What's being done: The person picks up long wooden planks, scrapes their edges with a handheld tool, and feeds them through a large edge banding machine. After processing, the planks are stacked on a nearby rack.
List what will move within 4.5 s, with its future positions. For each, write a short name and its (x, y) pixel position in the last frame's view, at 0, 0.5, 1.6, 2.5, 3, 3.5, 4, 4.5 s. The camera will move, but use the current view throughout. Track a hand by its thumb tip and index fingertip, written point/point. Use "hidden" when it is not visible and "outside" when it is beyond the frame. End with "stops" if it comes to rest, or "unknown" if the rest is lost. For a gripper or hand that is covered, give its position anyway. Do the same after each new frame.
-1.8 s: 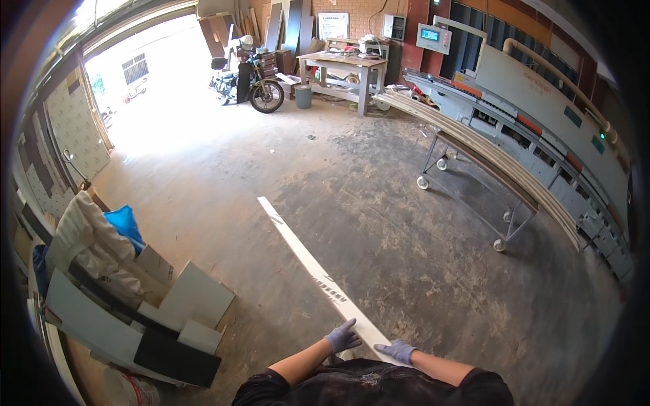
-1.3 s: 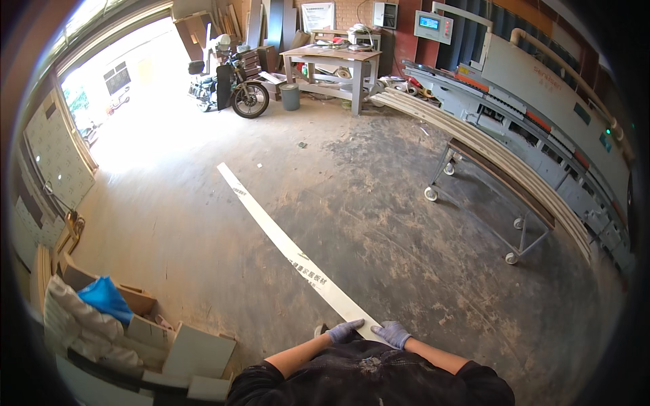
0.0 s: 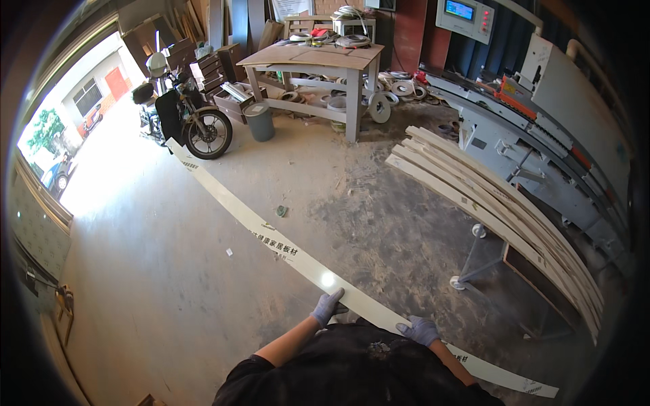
long cream plank with printed text: (330, 281) (332, 196) (322, 92) (311, 75) (311, 75) (320, 75) (326, 73) (314, 62)
dark metal utility knife: hidden hidden (335, 38) (333, 41) (335, 44) (351, 47) (368, 48) (384, 50)
left hand: (342, 288)/(347, 293) (337, 178)/(343, 186) (301, 71)/(303, 74) (300, 64)/(299, 61) (304, 58)/(304, 56) (346, 64)/(350, 58) (376, 72)/(380, 67) (350, 61)/(352, 52)
right hand: (396, 326)/(407, 322) (385, 203)/(393, 209) (376, 88)/(384, 93) (333, 55)/(336, 53) (343, 53)/(344, 53) (370, 58)/(368, 60) (373, 67)/(370, 71) (388, 64)/(390, 68)

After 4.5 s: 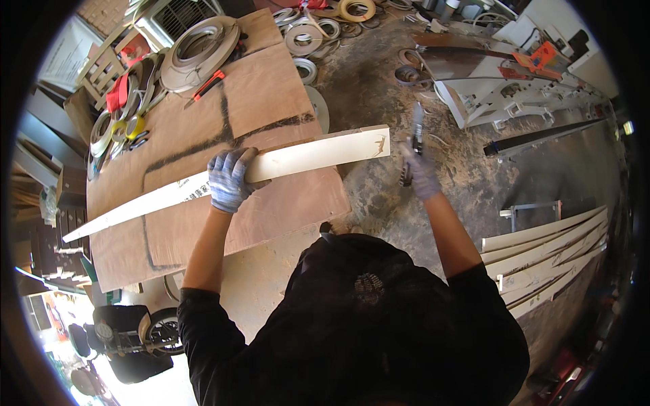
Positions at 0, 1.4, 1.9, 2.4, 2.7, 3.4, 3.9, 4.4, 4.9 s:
long cream plank with printed text: (173, 193) (187, 211) (192, 214) stops
dark metal utility knife: (415, 142) (366, 149) (358, 153) (368, 158) stops
left hand: (268, 178)/(254, 149) (266, 173)/(261, 172) (268, 174)/(263, 174) (276, 177)/(272, 176) stops
right hand: (401, 144)/(401, 142) (364, 175)/(364, 173) (355, 181)/(353, 178) (365, 188)/(369, 182) (358, 186)/(356, 183) (368, 181)/(371, 179) (366, 180)/(364, 179) (367, 180)/(369, 179) (367, 183)/(371, 181)

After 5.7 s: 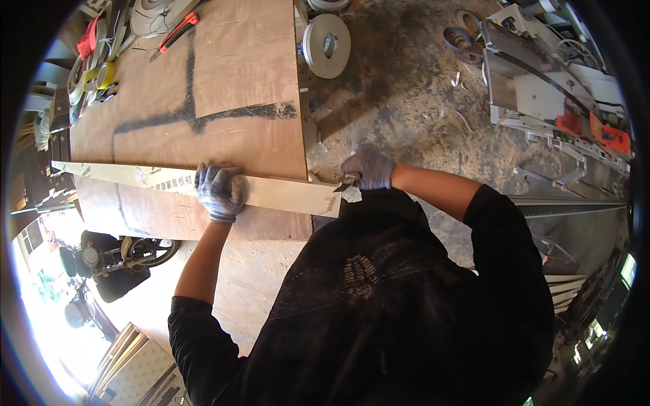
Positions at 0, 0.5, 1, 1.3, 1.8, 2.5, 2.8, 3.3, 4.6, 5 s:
left hand: (239, 175)/(237, 170) (239, 176)/(237, 171) (252, 180)/(249, 175) stops
right hand: (347, 183)/(343, 178) (335, 178)/(333, 173) (359, 189)/(365, 184) (355, 188)/(356, 185) (351, 184)/(353, 179) (341, 159)/(340, 156) (351, 185)/(352, 181) (340, 161)/(338, 157) (335, 178)/(334, 175) (346, 184)/(349, 181)

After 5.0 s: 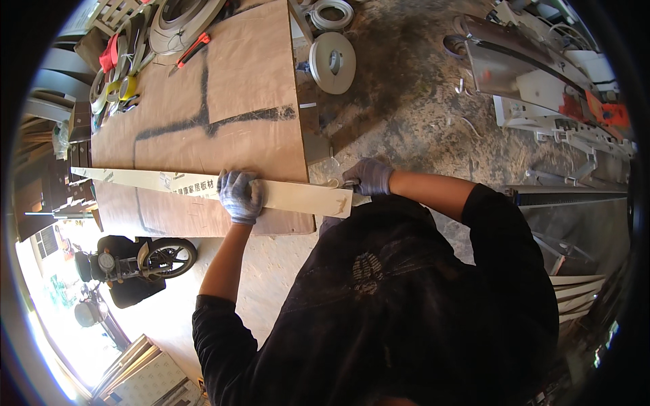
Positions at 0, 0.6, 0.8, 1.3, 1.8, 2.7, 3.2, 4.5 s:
long cream plank with printed text: (184, 184) (184, 184) (184, 184) (183, 184) (183, 185) (181, 184) (182, 183) (160, 188)
dark metal utility knife: (351, 184) (344, 176) (343, 175) (344, 178) (348, 182) (346, 177) (345, 125) (204, 59)
right hand: (350, 185)/(353, 182) (339, 169)/(342, 167) (340, 172)/(342, 167) (334, 179)/(333, 175) (342, 189)/(343, 184) (341, 180)/(340, 176) (335, 124)/(342, 119) (429, 116)/(428, 110)

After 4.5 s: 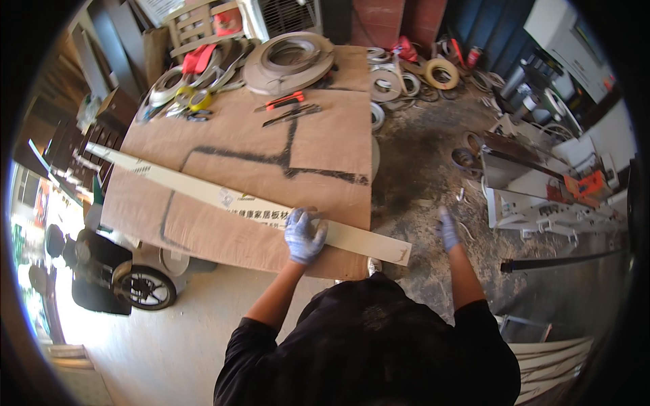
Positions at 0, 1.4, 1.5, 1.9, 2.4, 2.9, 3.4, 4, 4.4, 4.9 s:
long cream plank with printed text: (223, 198) (430, 165) (435, 164) (453, 167) (453, 155) (461, 159) (486, 167) (489, 164) (497, 166) (518, 170)
left hand: (323, 224)/(317, 216) (460, 183)/(454, 157) (466, 183)/(460, 157) (436, 181)/(436, 155) (447, 168)/(441, 143) (453, 171)/(446, 147) (483, 178)/(481, 151) (461, 171)/(465, 153) (447, 169)/(451, 148) (477, 178)/(479, 157)
right hand: (447, 207)/(444, 205) (518, 192)/(522, 190) (514, 190)/(519, 188) (502, 175)/(516, 178) (508, 169)/(521, 173) (510, 172)/(523, 175) (528, 179)/(539, 180) (494, 182)/(507, 176) (489, 181)/(507, 170) (476, 192)/(489, 177)

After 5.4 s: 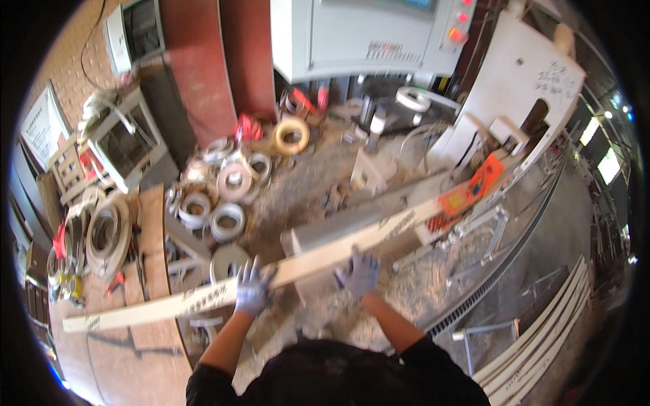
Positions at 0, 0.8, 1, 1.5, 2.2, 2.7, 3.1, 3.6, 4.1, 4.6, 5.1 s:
long cream plank with printed text: (376, 233) (356, 242) (353, 249) (357, 249) (360, 247) (368, 239) (361, 242) (355, 243) (370, 237) (383, 230) (392, 227)
left hand: (279, 291)/(274, 267) (318, 201)/(311, 197) (335, 195)/(332, 203) (334, 204)/(333, 200) (310, 243)/(315, 221) (327, 276)/(333, 249) (313, 285)/(321, 258) (326, 281)/(329, 251) (332, 273)/(332, 246) (333, 272)/(336, 247) (328, 254)/(321, 226)
right hand: (333, 273)/(352, 248) (301, 290)/(323, 262) (305, 285)/(330, 262) (308, 285)/(333, 263) (332, 271)/(357, 245) (335, 272)/(354, 248) (340, 268)/(364, 243) (323, 282)/(347, 253) (322, 284)/(346, 255) (346, 264)/(369, 240) (349, 265)/(367, 243)

